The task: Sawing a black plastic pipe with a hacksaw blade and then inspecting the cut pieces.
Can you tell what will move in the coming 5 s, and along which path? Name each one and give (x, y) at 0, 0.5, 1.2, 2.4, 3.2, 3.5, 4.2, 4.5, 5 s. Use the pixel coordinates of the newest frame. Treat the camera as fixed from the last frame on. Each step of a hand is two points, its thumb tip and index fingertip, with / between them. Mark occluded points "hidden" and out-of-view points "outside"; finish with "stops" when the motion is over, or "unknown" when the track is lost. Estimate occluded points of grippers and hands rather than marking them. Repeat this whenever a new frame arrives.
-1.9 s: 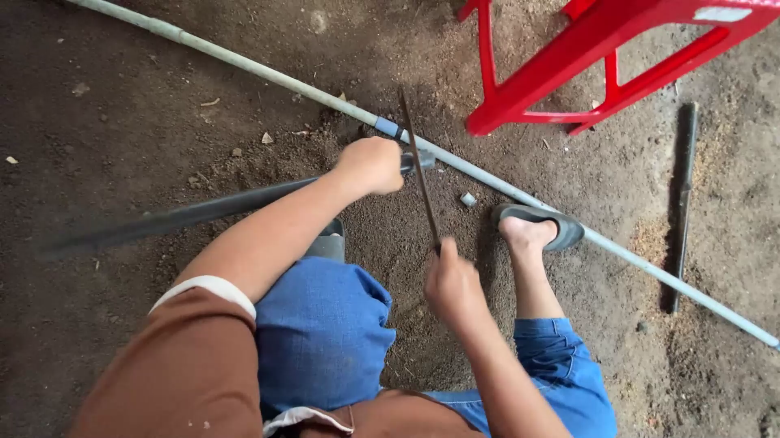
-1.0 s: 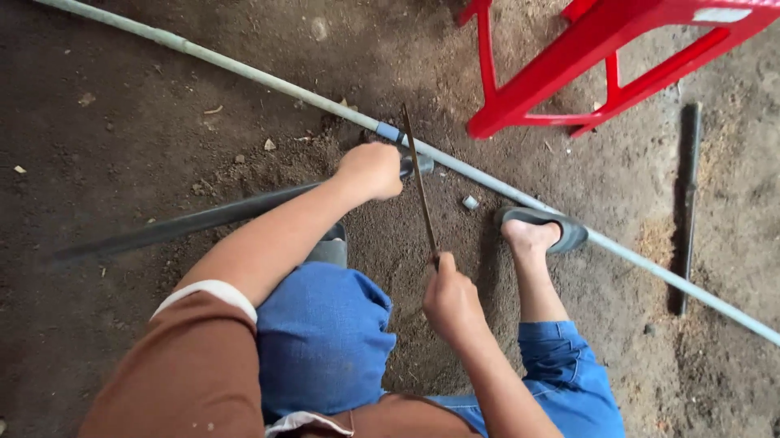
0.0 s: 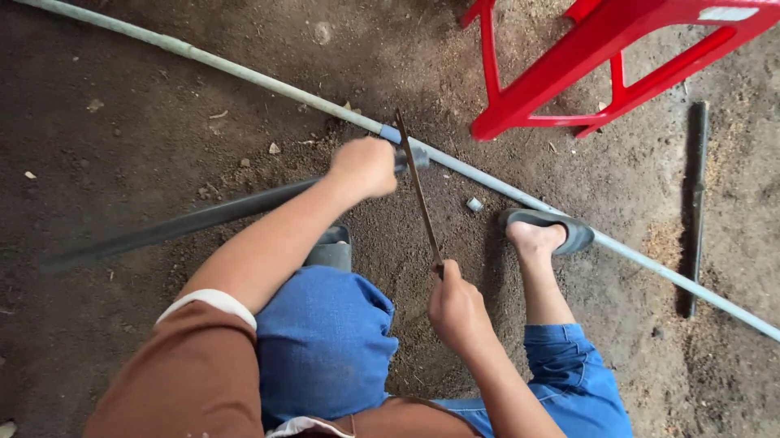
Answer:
long black plastic pipe: (236, 209) (242, 201) (244, 206) (251, 194) (234, 211) (254, 177) (247, 189) (285, 202) (328, 192)
hacksaw blade with black grip: (419, 195) (426, 189) (415, 169) (433, 155) (404, 167) (432, 128) (426, 167) (432, 151) (479, 147)
left hand: (377, 176)/(373, 178) (388, 180)/(383, 180) (379, 176)/(375, 179) (404, 202)/(399, 195) (376, 155)/(365, 148) (399, 179)/(398, 172) (395, 193)/(387, 196) (413, 185)/(402, 176) (426, 176)/(422, 164)
right hand: (440, 284)/(437, 275) (442, 272)/(438, 266) (436, 258)/(432, 251) (438, 241)/(440, 240) (428, 259)/(426, 250) (444, 224)/(444, 218) (438, 259)/(439, 251) (440, 256)/(442, 241) (455, 262)/(450, 244)

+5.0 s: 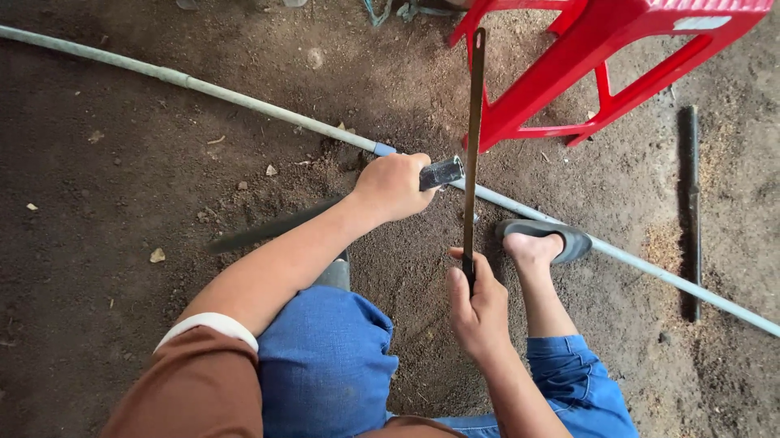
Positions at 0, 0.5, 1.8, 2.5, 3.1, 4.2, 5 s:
long black plastic pipe: (329, 207) (277, 204) (259, 219) (274, 207) (247, 232) (240, 240) (252, 247)
hacksaw blade with black grip: (473, 158) (451, 175) (440, 203) (583, 93) (430, 185) (409, 197) (414, 193)
left hand: (424, 189)/(419, 178) (414, 187)/(408, 177) (404, 195)/(393, 193) (419, 191)/(400, 177) (396, 191)/(394, 193) (377, 198)/(372, 198) (386, 203)/(383, 199)
right hand: (456, 271)/(450, 253) (452, 270)/(454, 243) (445, 285)/(462, 260) (566, 175)/(556, 177) (447, 272)/(448, 263) (436, 282)/(438, 269) (442, 285)/(442, 271)

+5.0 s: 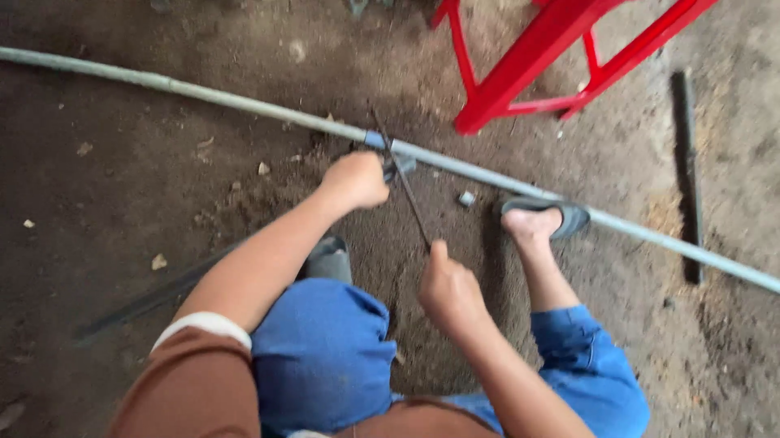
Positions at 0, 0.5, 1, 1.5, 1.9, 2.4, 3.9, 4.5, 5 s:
long black plastic pipe: (241, 246) (243, 246) (245, 250) (242, 232) (234, 237) (244, 221) (281, 207) (420, 151) (280, 210)
hacksaw blade with black grip: (401, 178) (407, 193) (399, 186) (398, 157) (395, 149) (401, 159) (427, 190) (432, 207) (435, 198)
left hand: (374, 190)/(370, 187) (366, 178)/(365, 167) (368, 182)/(363, 178) (381, 200)/(378, 205) (384, 202)/(377, 207) (379, 196)/(378, 191) (387, 171)/(384, 169) (424, 159)/(411, 171) (397, 174)/(405, 166)
right hand: (436, 267)/(435, 254) (446, 289)/(446, 273) (435, 279)/(435, 261) (428, 245)/(431, 234) (425, 239)/(427, 230) (433, 247)/(434, 236) (456, 289)/(455, 271) (468, 319)/(477, 283) (463, 288)/(446, 279)

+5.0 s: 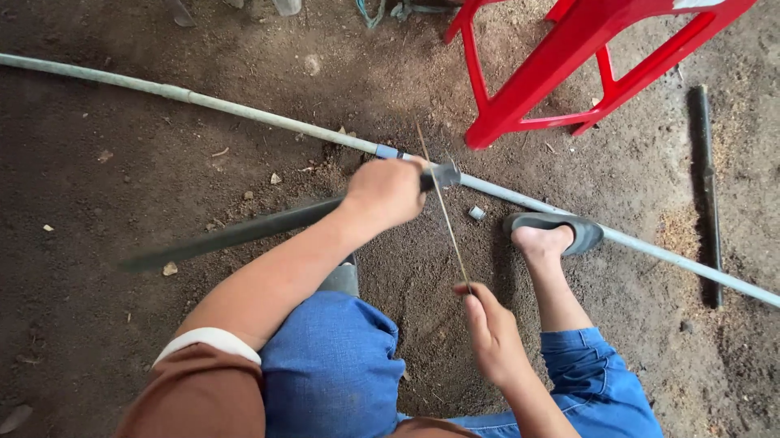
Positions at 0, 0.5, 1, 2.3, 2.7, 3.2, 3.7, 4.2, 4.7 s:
long black plastic pipe: (290, 220) (258, 227) (281, 229) (275, 237) (249, 220) (259, 224) (265, 224) (258, 237) (269, 232)
hacksaw blade with black grip: (444, 209) (422, 179) (430, 172) (429, 180) (420, 180) (411, 161) (405, 188) (406, 171) (411, 180)
left hand: (406, 185)/(414, 177) (400, 198)/(393, 196) (409, 195)/(393, 186) (401, 190)/(395, 185) (391, 196)/(388, 192) (396, 199)/(389, 196) (379, 181)/(371, 184) (389, 203)/(389, 207) (397, 201)/(392, 204)
right hand: (472, 301)/(455, 290) (458, 270)/(433, 276) (462, 269)/(441, 269) (454, 262)/(431, 269) (438, 243)/(419, 251) (432, 239)/(417, 251) (429, 264)/(413, 272) (428, 246)/(414, 257) (435, 248)/(418, 258)

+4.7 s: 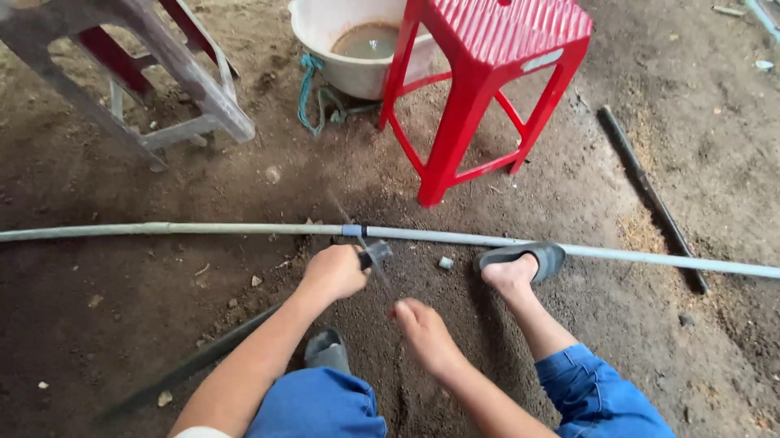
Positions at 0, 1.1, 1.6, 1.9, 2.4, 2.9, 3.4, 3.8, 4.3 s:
long black plastic pipe: (246, 330) (241, 321) (246, 328) (241, 319) (239, 331) (250, 311) (251, 309) (244, 315) (236, 309)
hacksaw blade with black grip: (366, 252) (374, 243) (373, 253) (373, 246) (372, 264) (385, 279) (399, 286) (369, 247) (372, 242)
left hand: (359, 273)/(356, 277) (365, 278)/(357, 273) (354, 260)/(348, 260) (349, 268)/(350, 262) (340, 257)/(335, 259) (337, 238)/(328, 240) (342, 250)/(338, 246) (350, 262)/(347, 251) (364, 270)/(356, 269)
right hand: (400, 306)/(390, 320) (400, 297)/(390, 308) (408, 324)/(393, 332) (403, 306)/(389, 319) (408, 332)/(400, 341) (434, 354)/(424, 354) (447, 361)/(429, 365) (409, 318)/(397, 327) (401, 307)/(390, 319)

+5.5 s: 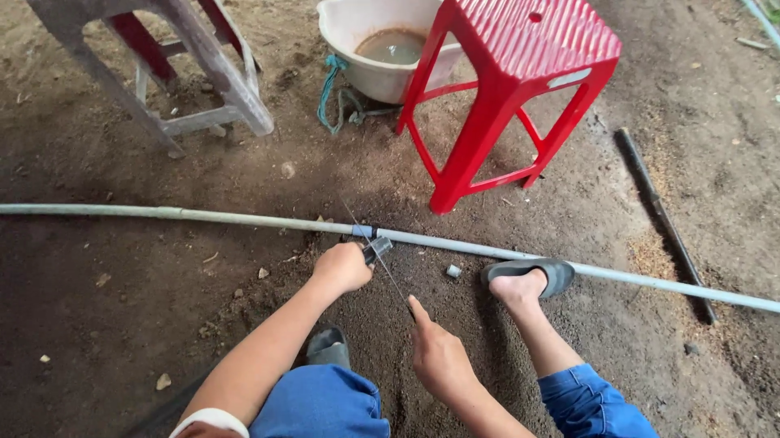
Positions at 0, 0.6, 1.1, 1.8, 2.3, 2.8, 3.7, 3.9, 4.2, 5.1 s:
long black plastic pipe: (256, 341) (248, 335) (246, 348) (317, 338) (352, 328) (357, 316) (375, 254) (390, 255) (400, 260) (403, 321)
hacksaw blade with black grip: (379, 259) (384, 259) (385, 261) (397, 284) (375, 333) (370, 326) (523, 158) (596, 138) (592, 166) hidden
left hand: (363, 269)/(356, 268) (352, 262)/(350, 267) (363, 274)/(361, 269) (380, 300)/(374, 291) (355, 366)/(350, 370) (368, 392)/(381, 386) (414, 222)/(412, 226) (419, 234)/(410, 247) (417, 253)/(404, 267) (390, 325)/(380, 329)
right hand: (416, 337)/(416, 299) (437, 359)/(428, 310) (439, 349)/(425, 305) (448, 352)/(429, 308) (442, 390)/(413, 348) (432, 383)/(403, 342) (540, 283)/(547, 242) (604, 250)/(608, 222) (615, 237)/(620, 215) outside

